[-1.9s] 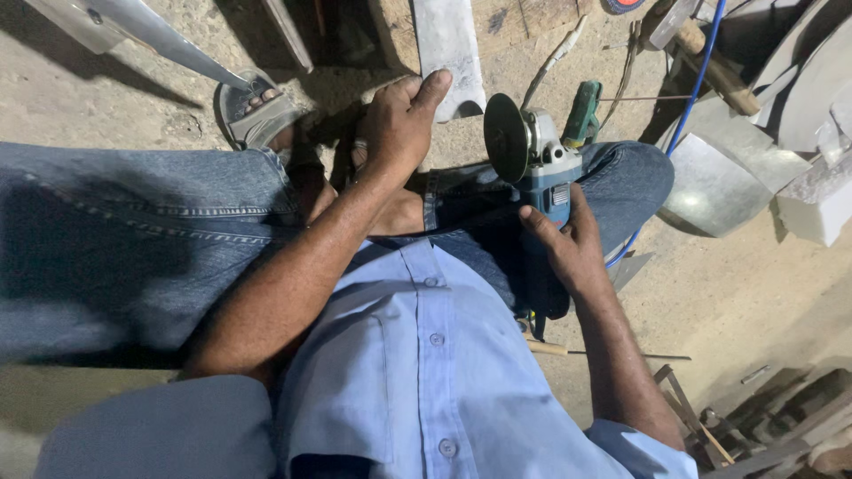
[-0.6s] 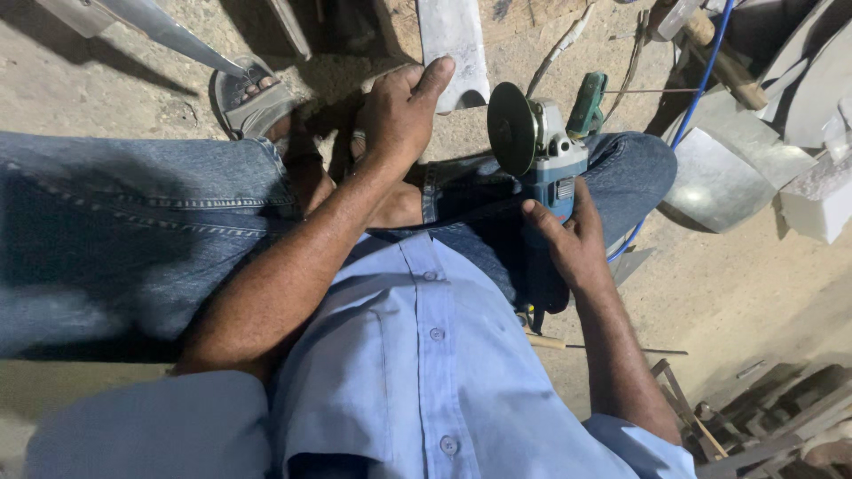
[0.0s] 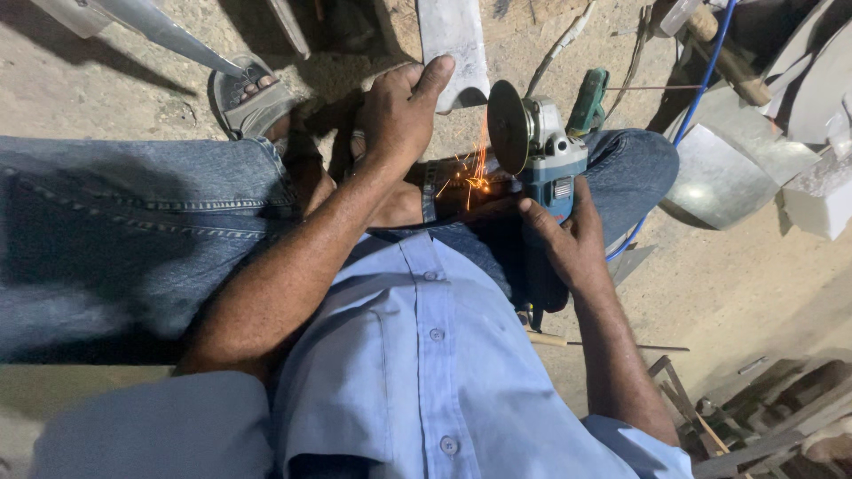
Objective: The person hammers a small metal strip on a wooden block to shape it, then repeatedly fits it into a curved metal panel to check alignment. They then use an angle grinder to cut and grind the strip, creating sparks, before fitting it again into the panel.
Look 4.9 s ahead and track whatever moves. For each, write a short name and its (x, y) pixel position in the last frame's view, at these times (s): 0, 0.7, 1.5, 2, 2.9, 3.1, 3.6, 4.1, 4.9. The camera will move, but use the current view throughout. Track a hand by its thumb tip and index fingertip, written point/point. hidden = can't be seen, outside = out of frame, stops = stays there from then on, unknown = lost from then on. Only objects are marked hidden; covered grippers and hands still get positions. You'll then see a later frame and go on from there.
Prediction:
tapered metal strip: (450, 33) (454, 31) (455, 27) outside outside outside outside outside outside
blue angle grinder: (551, 178) (554, 174) (553, 174) (737, 172) (733, 222) outside outside (799, 201) (636, 123)
left hand: (449, 64)/(428, 112) (449, 61)/(431, 114) (453, 62)/(435, 113) (453, 33)/(442, 78) (449, 19)/(436, 50) (446, 19)/(437, 56) outside/(447, 24) outside (557, 22)/outside
right hand: (527, 207)/(561, 167) (526, 201)/(559, 161) (523, 202)/(558, 170) (737, 188)/(702, 177) (714, 235)/(692, 221) (844, 234)/(797, 217) outside (751, 217)/(755, 207) (627, 142)/(646, 137)

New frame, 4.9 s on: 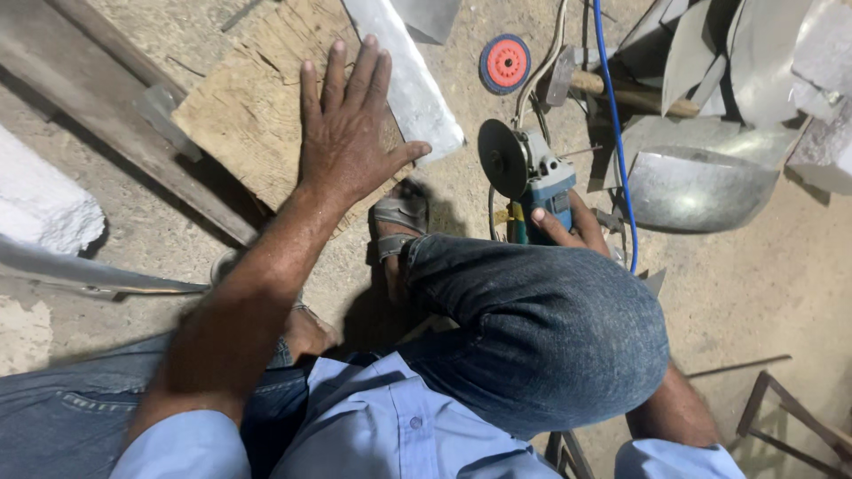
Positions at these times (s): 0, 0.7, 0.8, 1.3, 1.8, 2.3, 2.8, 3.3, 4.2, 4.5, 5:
tapered metal strip: (409, 75) (402, 92) (404, 89) (415, 89) (415, 90) (410, 91) (408, 88) (406, 86) (406, 80) (404, 81) (401, 74)
blue angle grinder: (547, 192) (541, 203) (541, 200) (542, 197) (537, 188) (534, 189) (530, 182) (527, 182) (527, 180) (524, 173) (520, 174)
left hand: (427, 154)/(381, 58) (427, 173)/(372, 74) (429, 169)/(374, 70) (432, 166)/(387, 62) (429, 168)/(386, 63) (424, 168)/(378, 65) stops
right hand: (539, 216)/(568, 195) (532, 226)/(558, 191) (532, 225)/(558, 191) (532, 221)/(558, 190) (523, 209)/(543, 179) (518, 214)/(541, 183) (514, 211)/(536, 176) (513, 208)/(534, 178) (512, 208)/(533, 185) (509, 200)/(530, 173) (506, 201)/(530, 176)

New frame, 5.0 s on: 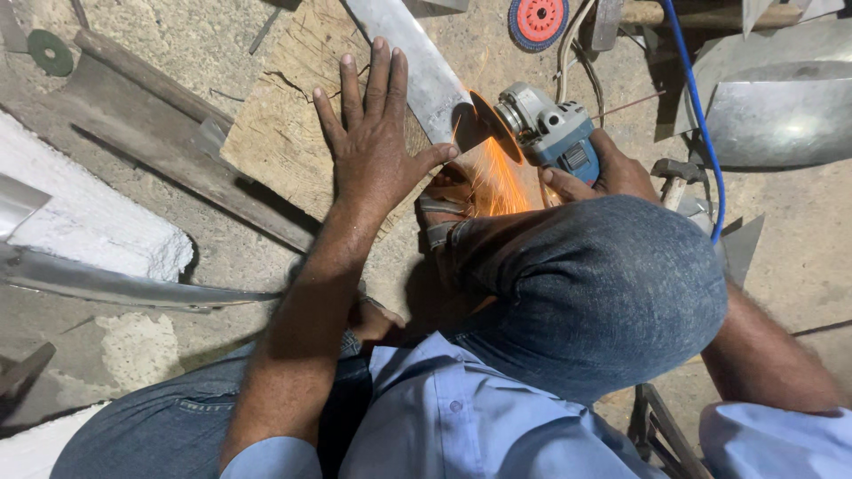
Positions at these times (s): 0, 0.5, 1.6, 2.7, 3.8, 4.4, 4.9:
blue angle grinder: (562, 145) (560, 140) (557, 135) (552, 131) stops
right hand: (548, 178)/(575, 144) (545, 173)/(574, 138) (542, 168)/(571, 132) (536, 164)/(564, 130) (537, 164)/(564, 128) (532, 164)/(560, 131) (536, 166)/(567, 130)

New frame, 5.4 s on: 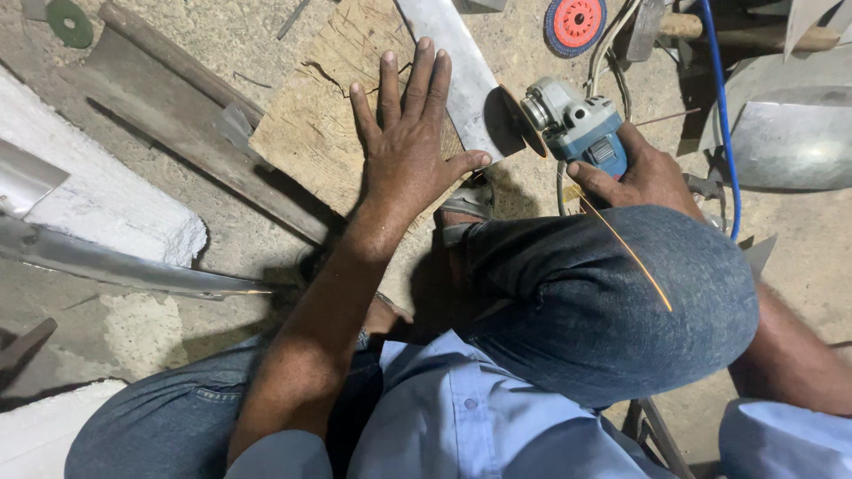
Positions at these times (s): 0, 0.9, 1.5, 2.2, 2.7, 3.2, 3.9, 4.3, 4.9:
tapered metal strip: (459, 64) (461, 66) (463, 62) (460, 58) (462, 53) (465, 51) outside (151, 76) (185, 224)
blue angle grinder: (587, 136) (579, 116) (605, 132) (573, 87) (595, 131) (643, 200) (554, 150) (542, 115) (548, 112)
left hand: (489, 164)/(439, 59) (489, 162)/(440, 58) (488, 160)/(439, 53) (490, 156)/(439, 51) (490, 152)/(438, 46) (492, 169)/(430, 50) (336, 26)/(322, 12) (1, 121)/(83, 145) (105, 220)/(167, 235)
right hand: (572, 170)/(604, 130) (560, 154)/(593, 131) (591, 162)/(609, 135) (561, 128)/(607, 89) (582, 171)/(616, 136) (686, 180)/(628, 191) (554, 143)/(533, 157) (548, 120)/(522, 134) (554, 179)/(531, 182)

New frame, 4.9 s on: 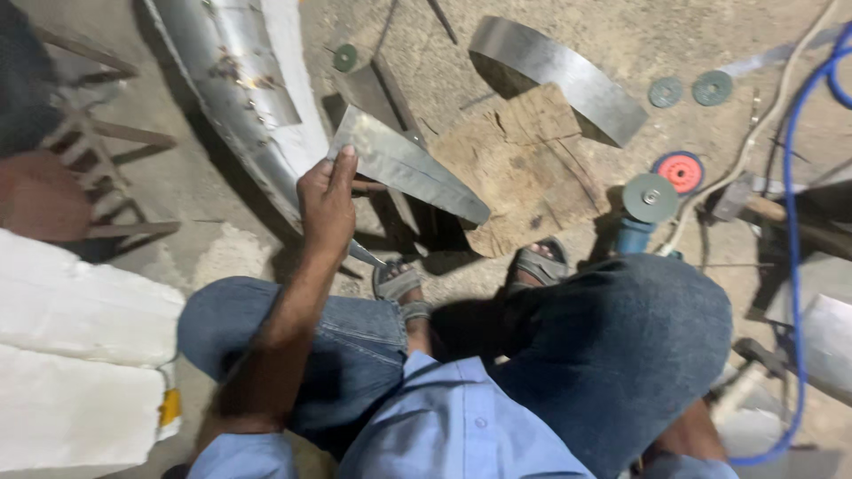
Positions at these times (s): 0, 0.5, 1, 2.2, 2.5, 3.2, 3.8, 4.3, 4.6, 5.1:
tapered metal strip: (406, 162) (529, 185) (530, 178) (530, 178) (530, 178) (526, 182) stops
blue angle grinder: (635, 232) (713, 276) (709, 255) (714, 222) (719, 227) (638, 227) (629, 194) (698, 189) (705, 240) (639, 235)
left hand: (351, 150)/(366, 178) (558, 107)/(528, 87) (613, 263)/(615, 263) (672, 299)/(655, 293) (543, 233)/(519, 206) (482, 236)/(486, 265) (488, 240)/(492, 266) (476, 240)/(476, 261) (475, 242)/(466, 253) (475, 268)/(449, 235)
right hand: (625, 282)/(603, 283) (690, 294)/(667, 289) (706, 269)/(688, 261) (748, 243)/(693, 221) (718, 253)/(705, 235) (630, 265)/(659, 214) (624, 231)/(655, 177) (701, 198)/(725, 174) (747, 255)/(692, 254) (672, 239)/(613, 235)

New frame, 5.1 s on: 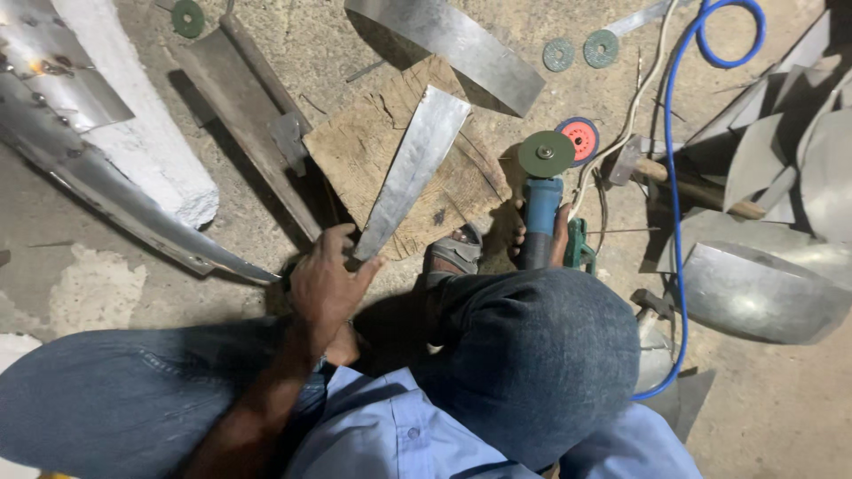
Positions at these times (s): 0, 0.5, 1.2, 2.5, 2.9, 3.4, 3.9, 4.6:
tapered metal strip: (415, 165) (382, 157) (362, 176) (116, 165) (179, 154) (156, 176) (158, 178) (161, 186)
blue angle grinder: (542, 205) (542, 217) (532, 219) (481, 235) stops
left hand: (380, 262)/(346, 228) (353, 264)/(347, 249) (363, 283)/(373, 272) (289, 264)/(286, 227) (93, 361)/(38, 344) (59, 368)/(46, 351) stops
right hand: (573, 203)/(519, 202) (549, 224)/(513, 231) (519, 306)/(523, 294) (165, 199)/(168, 99) (247, 178)/(236, 155) (207, 227)/(215, 183) stops

